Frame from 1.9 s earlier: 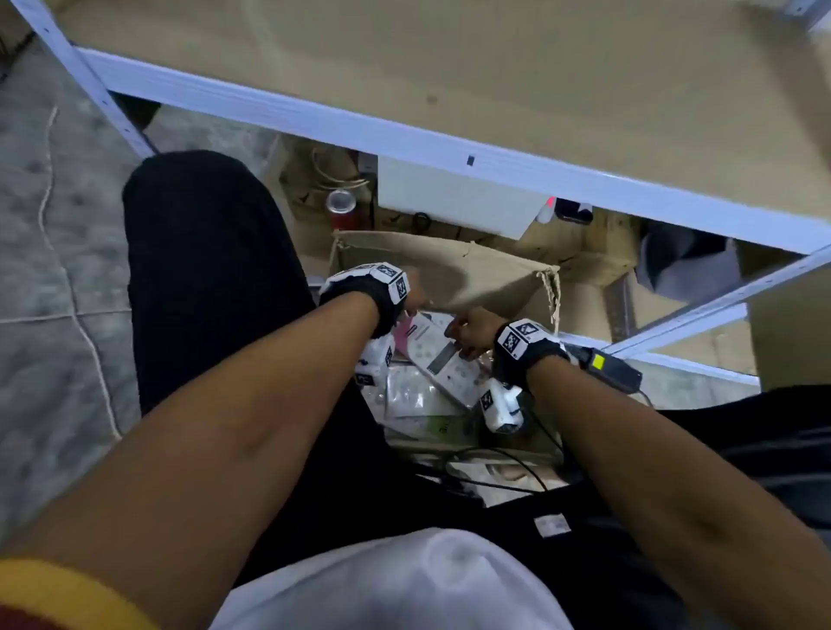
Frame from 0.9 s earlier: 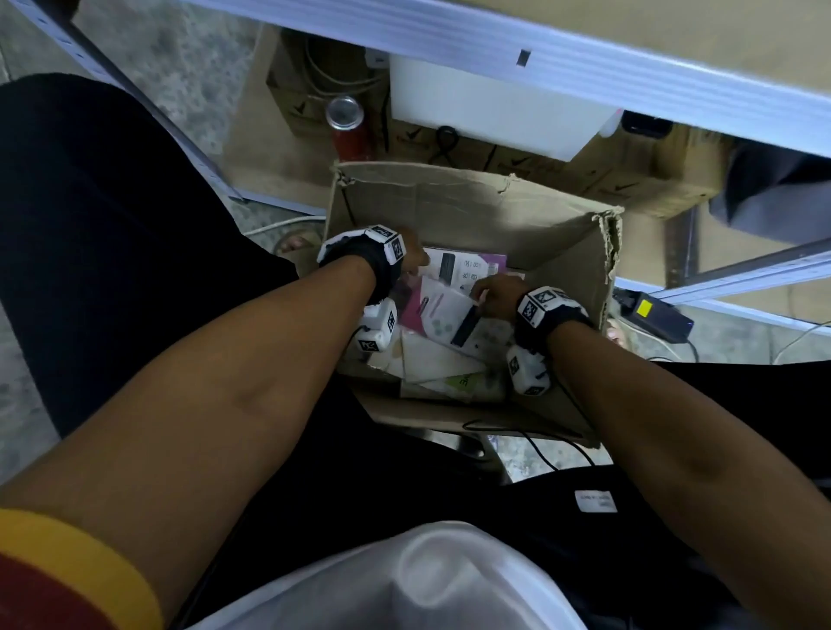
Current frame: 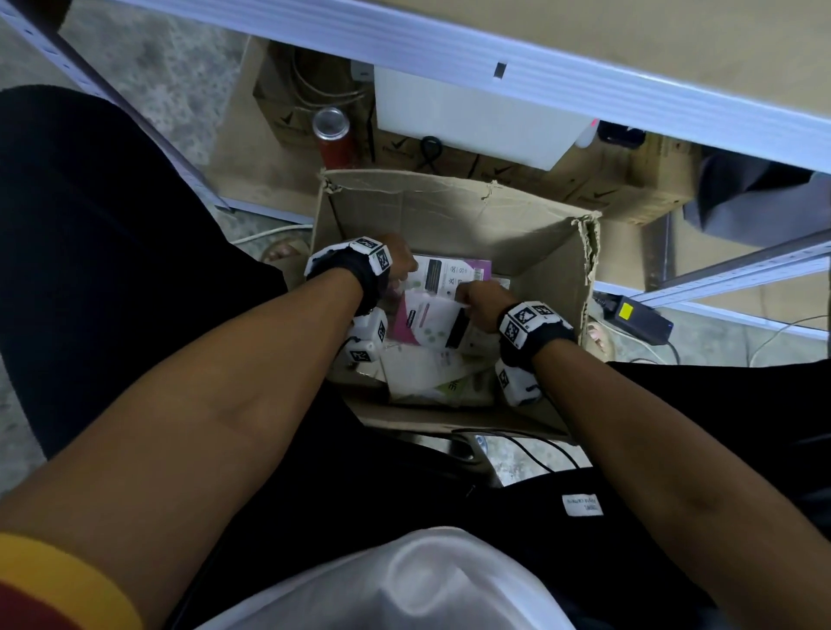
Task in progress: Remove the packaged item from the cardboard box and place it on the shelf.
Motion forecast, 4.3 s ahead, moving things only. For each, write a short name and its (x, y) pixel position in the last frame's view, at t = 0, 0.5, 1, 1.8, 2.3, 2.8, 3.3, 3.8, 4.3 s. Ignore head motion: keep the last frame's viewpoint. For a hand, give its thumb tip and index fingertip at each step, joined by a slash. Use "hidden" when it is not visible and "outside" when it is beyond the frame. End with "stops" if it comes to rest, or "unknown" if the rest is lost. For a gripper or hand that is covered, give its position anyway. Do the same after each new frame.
pink and white sock packets: (441, 325) (433, 362) (437, 389) (441, 387) (446, 348) (512, 268) outside outside outside
cream and pink sock packets with green label: hidden hidden hidden hidden (416, 307) (473, 156) outside outside outside
left hand: (415, 266)/(409, 274) (414, 278)/(407, 282) (413, 335)/(416, 318) (422, 335)/(421, 331) (438, 293)/(437, 279) (484, 120)/(481, 121) outside outside outside
right hand: (474, 310)/(462, 305) (459, 338)/(449, 334) (452, 356)/(450, 340) (461, 367)/(459, 362) (477, 332)/(473, 324) (551, 239)/(558, 215) outside outside outside

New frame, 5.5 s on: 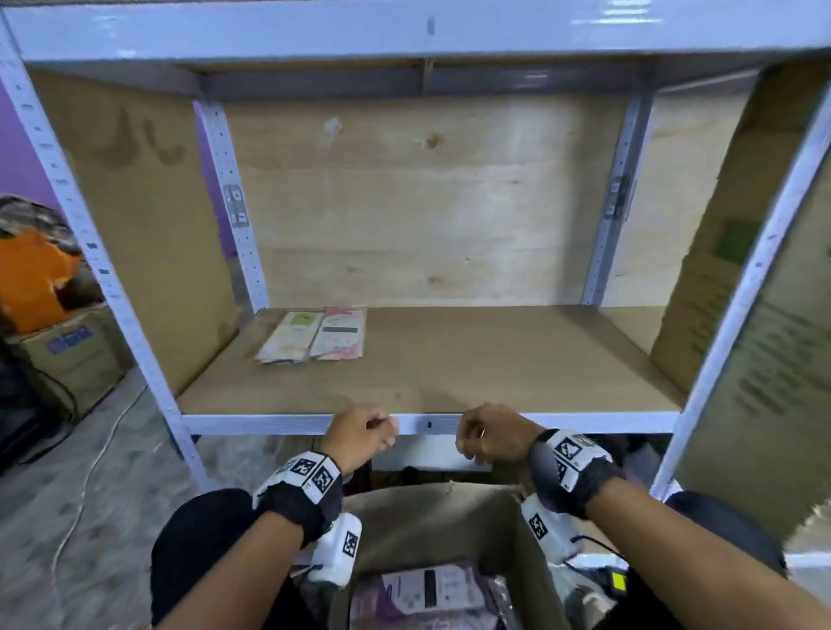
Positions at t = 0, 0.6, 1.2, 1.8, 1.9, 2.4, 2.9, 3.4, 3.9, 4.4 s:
purple and white sock packets: (428, 590) (428, 590) (428, 590) (428, 590) (428, 590) (428, 590) (435, 609) (442, 595) outside outside
left hand: (393, 423)/(393, 438) (424, 546)/(422, 559) (415, 583)/(415, 599) (413, 577)/(409, 592) (412, 576)/(408, 593) (415, 577)/(414, 588) (419, 622)/(412, 572) (422, 582)/(419, 579) outside outside/(423, 626)
right hand: (470, 448)/(465, 454) (468, 542)/(475, 553) (461, 627)/(457, 620) outside outside/(420, 629) outside outside outside outside outside

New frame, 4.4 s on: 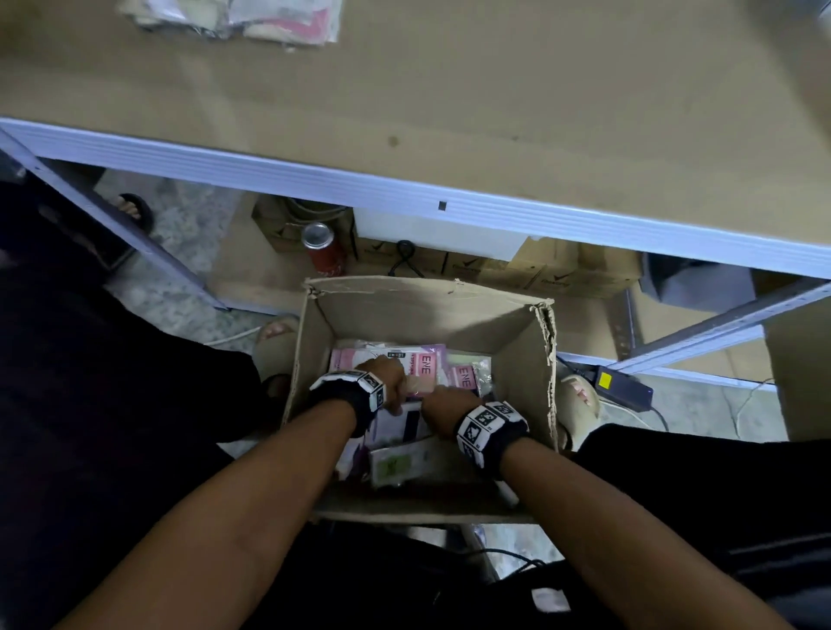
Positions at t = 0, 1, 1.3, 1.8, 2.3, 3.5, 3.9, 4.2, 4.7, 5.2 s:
purple and white sock packets: (396, 426) (372, 228) (349, 21) outside outside outside stops
white sock packets with green EHE label: (415, 461) (514, 341) (594, 47) outside outside outside stops
left hand: (398, 415)/(398, 402) (444, 156)/(449, 144) outside outside outside (424, 288)/(413, 313) (396, 357)/(391, 364) (381, 360)/(372, 365) stops
right hand: (436, 414)/(433, 409) (568, 265)/(557, 232) (661, 53)/(679, 28) outside outside (488, 329)/(492, 336) (453, 362)/(456, 376) (427, 359)/(428, 353) (411, 370)/(407, 349) (419, 366)/(409, 352)

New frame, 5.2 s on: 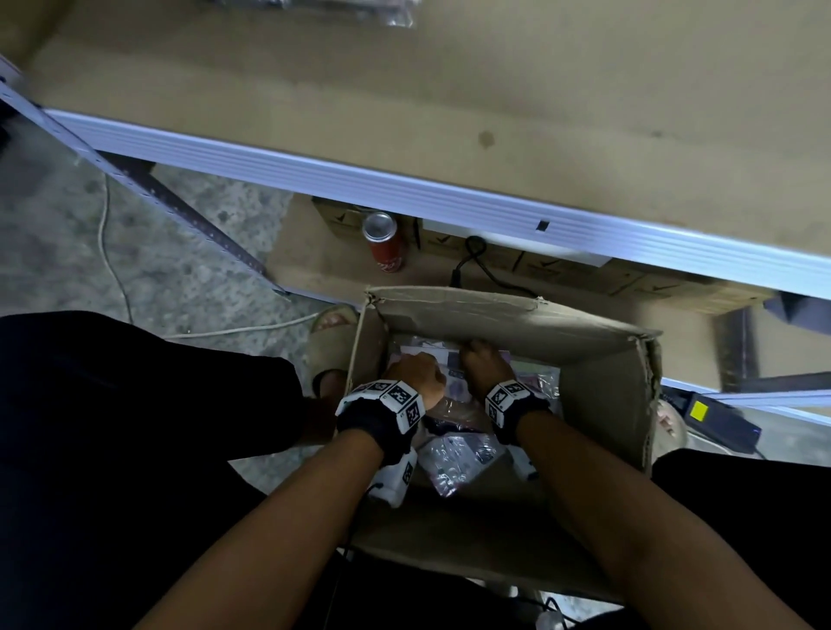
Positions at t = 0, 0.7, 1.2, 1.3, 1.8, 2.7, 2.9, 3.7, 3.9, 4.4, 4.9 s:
pink packets of black socks: (454, 430) (454, 430) (454, 430) (454, 430) (480, 443) (481, 452) (469, 458) (555, 423) (562, 244) outside outside
pink packets of beige socks: (444, 368) (457, 382) (480, 357) (482, 357) (482, 374) (485, 377) (482, 374) outside hidden outside outside
left hand: (434, 371)/(429, 377) (461, 419)/(447, 404) (458, 403)/(453, 373) (458, 404)/(452, 372) (454, 451)/(453, 435) (457, 443)/(459, 431) (452, 431)/(459, 427) (526, 209)/(526, 200) outside outside outside
right hand: (479, 375)/(468, 356) (492, 380)/(494, 374) (533, 370)/(524, 331) (532, 370)/(523, 331) (526, 386)/(519, 342) (529, 372)/(532, 355) (535, 369)/(534, 347) outside outside outside outside

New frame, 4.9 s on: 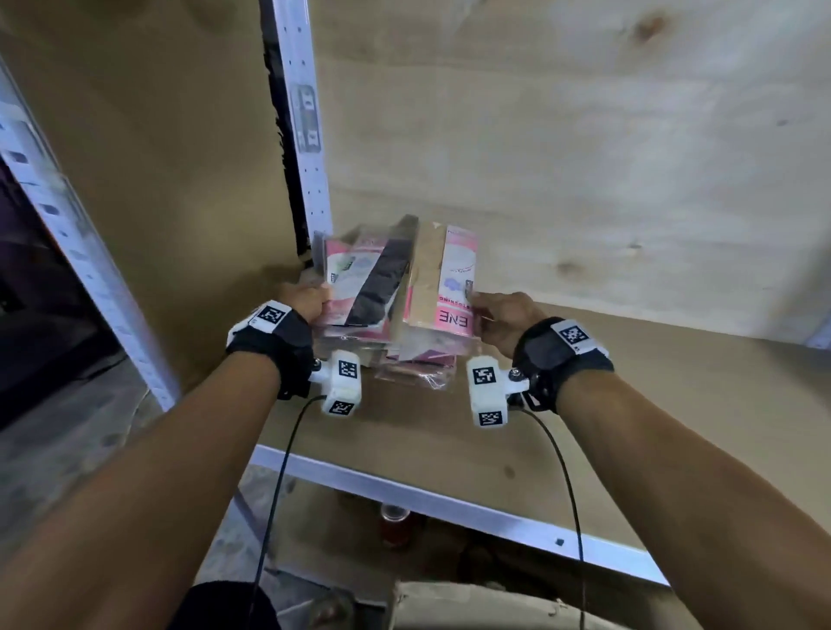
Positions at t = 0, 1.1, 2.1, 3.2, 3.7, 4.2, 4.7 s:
pink packets of black socks: (366, 281) (357, 338) stops
pink packets of beige socks: (439, 283) (438, 352) stops
left hand: (331, 292)/(329, 299) (487, 504)/(483, 543) outside outside outside outside outside
right hand: (466, 301)/(461, 310) (622, 548)/(618, 539) outside outside outside outside outside

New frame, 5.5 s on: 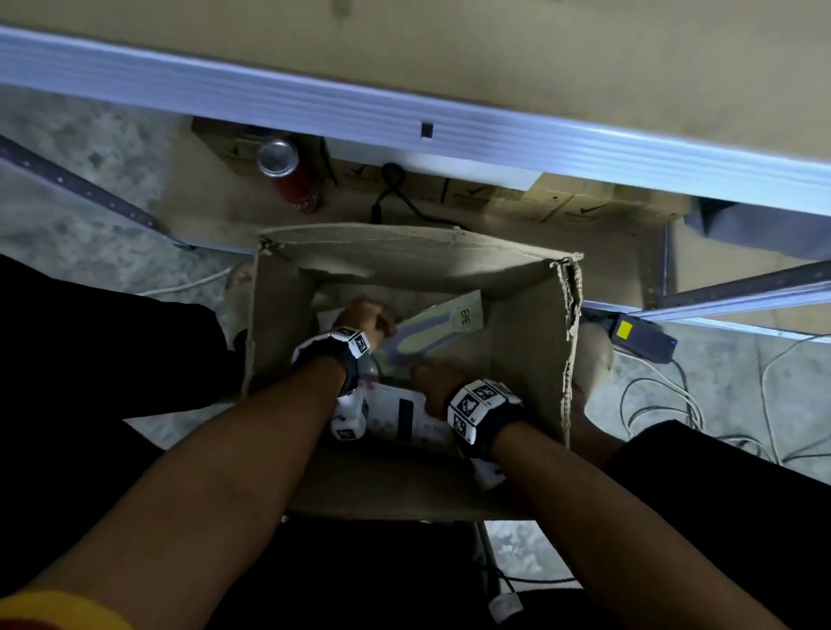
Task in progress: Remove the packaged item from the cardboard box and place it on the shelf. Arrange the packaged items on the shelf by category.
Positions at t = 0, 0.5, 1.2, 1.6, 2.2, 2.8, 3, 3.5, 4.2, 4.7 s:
pale green EHE liner sock packets: (431, 327) (369, 338) (371, 337) (372, 333) (373, 344) (340, 342) (344, 260) hidden outside outside
pink and white sock packets with black stripe: (409, 418) (418, 427) (426, 422) (427, 419) (424, 418) (475, 460) (583, 430) outside outside outside
left hand: (385, 329)/(391, 327) (340, 369)/(329, 368) (367, 414)/(345, 389) (365, 407)/(347, 379) (346, 389)/(334, 350) (355, 284)/(372, 259) (363, 120)/(404, 113) outside outside outside
right hand: (426, 396)/(416, 374) (436, 405)/(418, 376) (451, 405)/(433, 379) (443, 400)/(429, 374) (439, 368)/(433, 353) (566, 376)/(527, 327) (750, 308)/(691, 240) unknown

